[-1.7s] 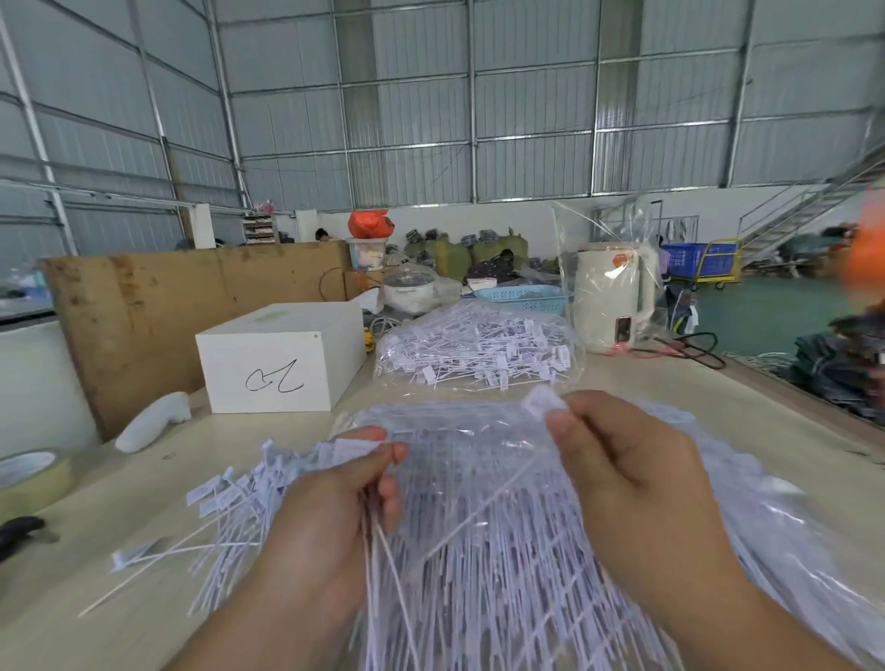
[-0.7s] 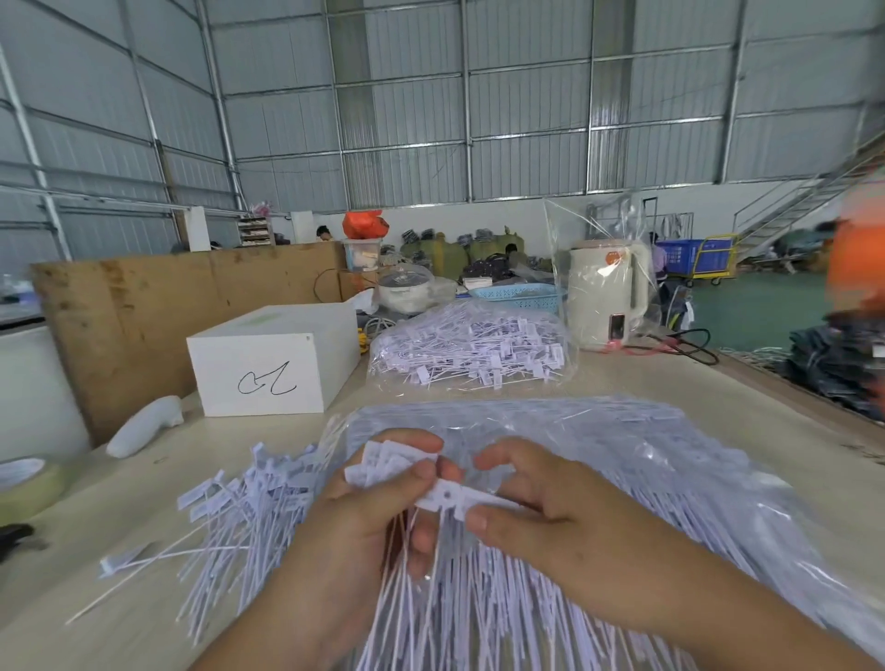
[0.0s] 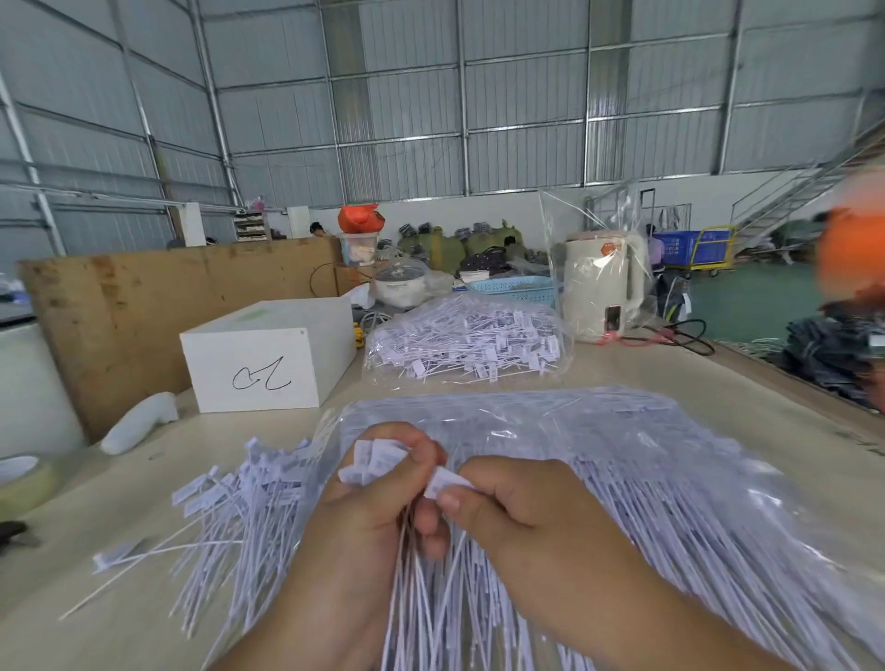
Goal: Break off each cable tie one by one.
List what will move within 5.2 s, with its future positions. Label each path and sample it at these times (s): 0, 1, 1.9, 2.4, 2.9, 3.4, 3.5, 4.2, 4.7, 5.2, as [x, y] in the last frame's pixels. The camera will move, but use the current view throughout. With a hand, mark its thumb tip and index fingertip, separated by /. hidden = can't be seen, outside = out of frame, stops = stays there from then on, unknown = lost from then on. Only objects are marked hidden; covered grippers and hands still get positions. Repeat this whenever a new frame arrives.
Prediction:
bunch of separated white cable ties: [379, 470] [354, 460] [414, 497] [358, 461] [388, 485] [367, 470] [359, 469] [392, 484] [399, 485] [363, 472]
row of joined white cable ties: [449, 483] [453, 477] [476, 504] [464, 491] [470, 506] [448, 482] [444, 479] [464, 492] [470, 507] [528, 427]
left hand: [440, 454]/[436, 449] [397, 431]/[395, 430] [487, 510]/[489, 484] [421, 456]/[426, 436] [445, 478]/[447, 473] [429, 455]/[412, 449] [426, 452]/[407, 451] [449, 454]/[467, 466] [483, 492]/[458, 462] [412, 454]/[389, 451]
right hand: [437, 483]/[422, 522] [433, 482]/[453, 486] [434, 509]/[437, 486] [454, 517]/[496, 539] [452, 520]/[500, 555] [435, 484]/[414, 534] [429, 491]/[405, 540] [425, 507]/[443, 441] [427, 523]/[422, 530] [482, 423]/[499, 464]

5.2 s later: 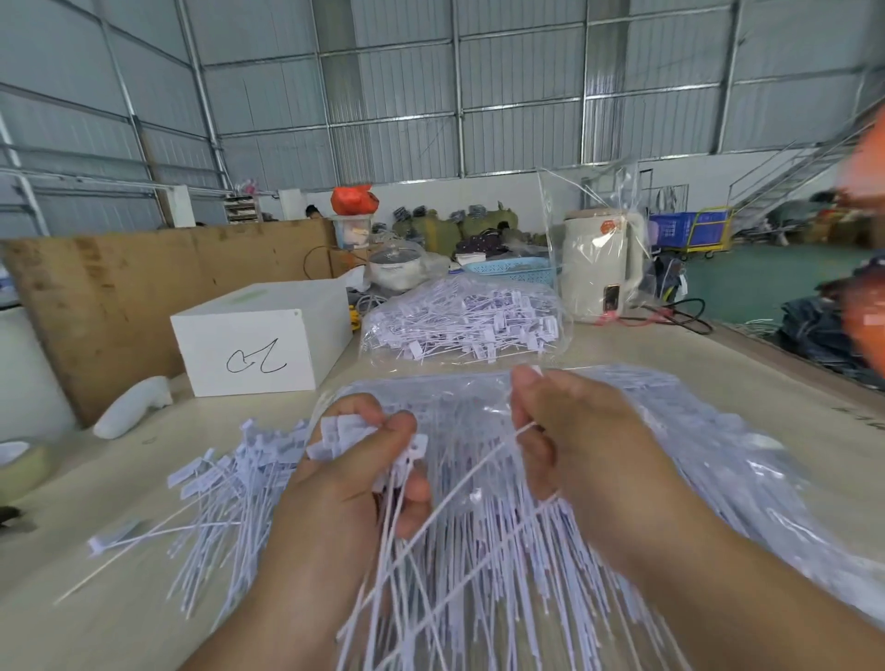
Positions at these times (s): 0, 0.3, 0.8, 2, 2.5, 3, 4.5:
bunch of separated white cable ties: [362, 448] [389, 458] [371, 448] [371, 451] [365, 439] [409, 467] [295, 400]
row of joined white cable ties: [532, 401] [466, 466] [458, 469] [465, 460] [471, 443] [469, 449] hidden
left hand: [414, 430]/[389, 427] [488, 453]/[460, 449] [434, 432]/[434, 427] [445, 435]/[408, 429] [432, 412]/[412, 449] [457, 432]/[495, 440] [290, 425]/[283, 446]
right hand: [485, 399]/[503, 439] [434, 487]/[443, 447] [447, 485]/[462, 518] [444, 458]/[415, 527] [446, 436]/[475, 503] [451, 460]/[460, 456] [419, 520]/[428, 542]

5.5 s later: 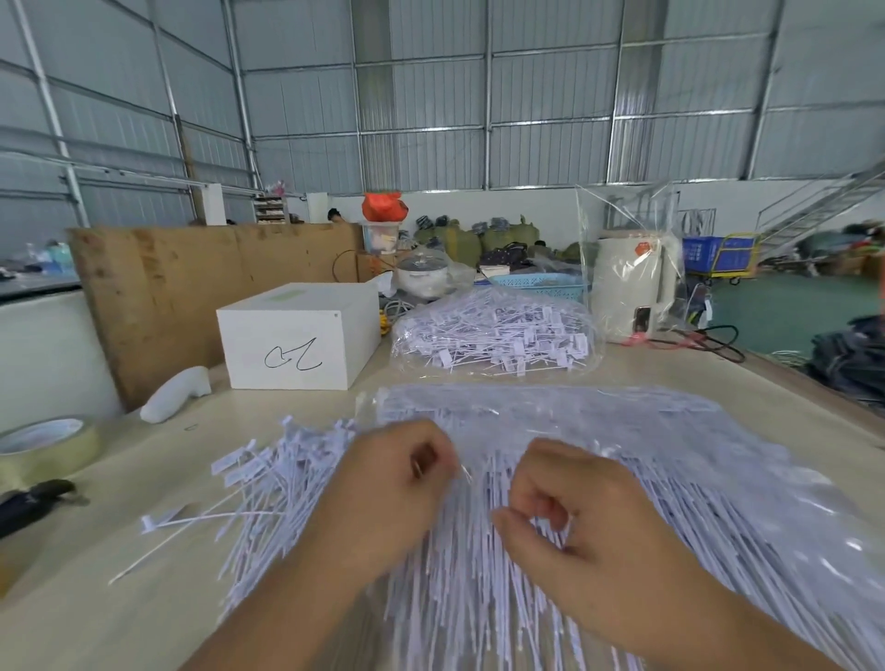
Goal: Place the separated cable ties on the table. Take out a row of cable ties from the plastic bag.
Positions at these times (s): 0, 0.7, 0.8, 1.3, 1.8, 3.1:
clear plastic bag of cable tie rows: [622, 463] [601, 462] [605, 464] [645, 478] [670, 487] [699, 503]
row of joined white cable ties: hidden hidden hidden hidden [513, 494] [512, 453]
left hand: [451, 461]/[460, 465] [414, 453]/[446, 436] [430, 458]/[462, 432] [458, 438]/[461, 413] [471, 448]/[476, 420] [455, 417]/[475, 423]
right hand: [498, 508]/[528, 528] [482, 450]/[483, 455] [491, 466]/[489, 470] [530, 485]/[490, 435] [519, 491]/[521, 480] [550, 497]/[604, 501]

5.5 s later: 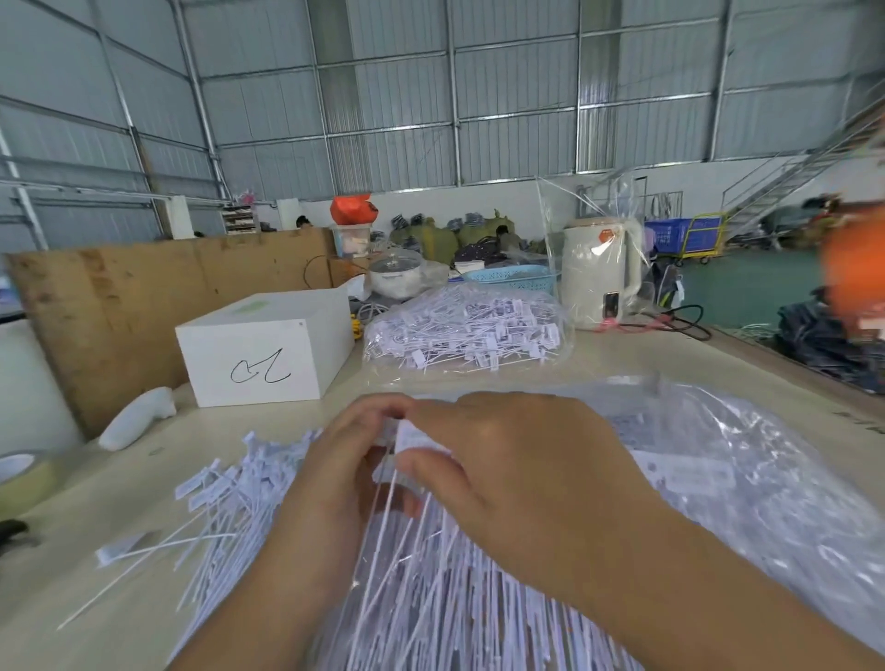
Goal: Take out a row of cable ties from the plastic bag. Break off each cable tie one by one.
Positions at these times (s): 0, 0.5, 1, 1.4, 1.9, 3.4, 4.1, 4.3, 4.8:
row of joined white cable ties: [422, 443] [426, 410] [430, 378] [437, 436] [462, 458] [443, 481] [446, 453] [457, 408] [461, 451]
bunch of separated white cable ties: hidden hidden hidden hidden hidden hidden hidden [354, 488] [413, 468]

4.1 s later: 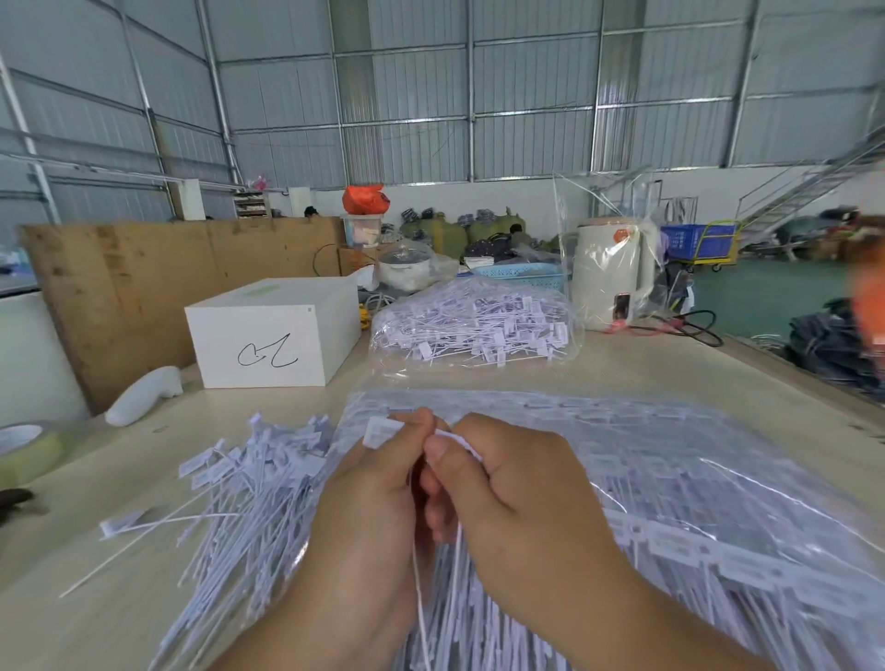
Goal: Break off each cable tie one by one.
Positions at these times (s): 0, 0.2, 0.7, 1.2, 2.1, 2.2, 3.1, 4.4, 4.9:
row of joined white cable ties: [456, 443] [471, 398] [472, 442] [478, 454] [462, 476] [459, 470] [468, 461] [468, 480] [481, 484]
bunch of separated white cable ties: hidden [361, 475] [423, 456] [434, 489] [399, 456] [398, 455] [398, 450] [396, 455] [411, 459]
left hand: [438, 414]/[440, 474] [389, 415]/[394, 432] [421, 394]/[491, 395] [466, 418]/[500, 428] [467, 446]/[475, 446] [462, 438]/[468, 440] [477, 425]/[481, 418] [455, 430]/[462, 443] [467, 460]/[479, 451]
right hand: [433, 437]/[429, 483] [452, 402]/[492, 467] [438, 449]/[456, 403] [451, 460]/[480, 337] [445, 472]/[463, 513] [442, 467]/[457, 506] [428, 456]/[452, 441] [427, 500]/[429, 436] [432, 491]/[455, 496]

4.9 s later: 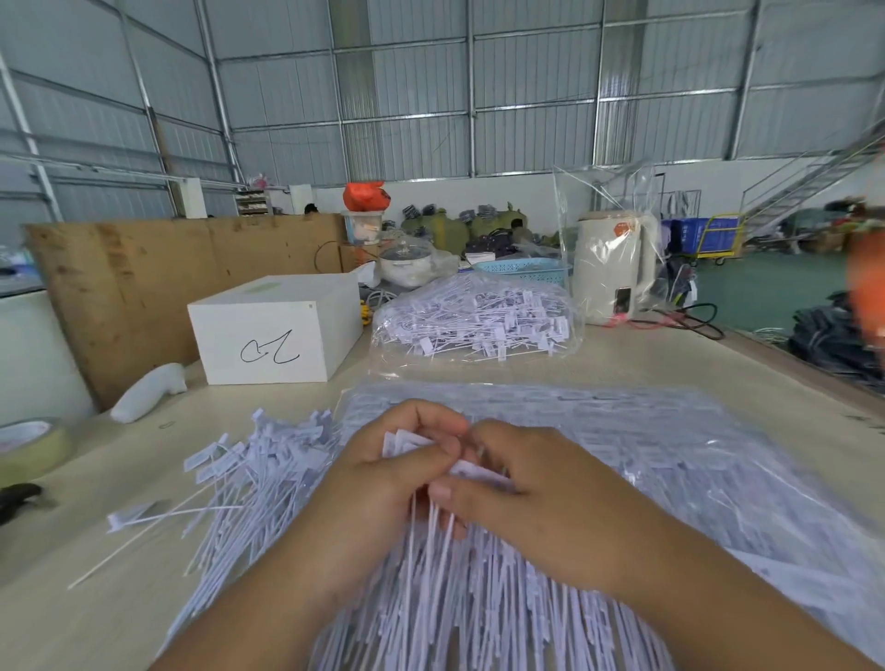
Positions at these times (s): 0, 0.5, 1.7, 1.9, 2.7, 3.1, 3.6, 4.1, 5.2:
row of joined white cable ties: [477, 473] [484, 421] [465, 445] [470, 470] [472, 444] [473, 470] [462, 452] [477, 417] [469, 436]
bunch of separated white cable ties: [408, 450] [413, 445] [392, 440] [393, 444] [404, 442] [402, 447] [382, 431] [372, 423] [375, 416]
left hand: [463, 450]/[475, 441] [442, 428]/[456, 419] [454, 453]/[446, 430] [459, 462]/[451, 446] [481, 464]/[469, 432] [484, 470]/[463, 442] [469, 453]/[428, 423] [415, 402]/[405, 405] [455, 422]/[431, 410]
right hand: [428, 481]/[452, 486] [472, 394]/[497, 459] [437, 443]/[438, 478] [441, 488]/[435, 521] [430, 455]/[429, 413] [416, 487]/[420, 413] [440, 457]/[434, 492] [451, 426]/[469, 441] [431, 434]/[458, 498]

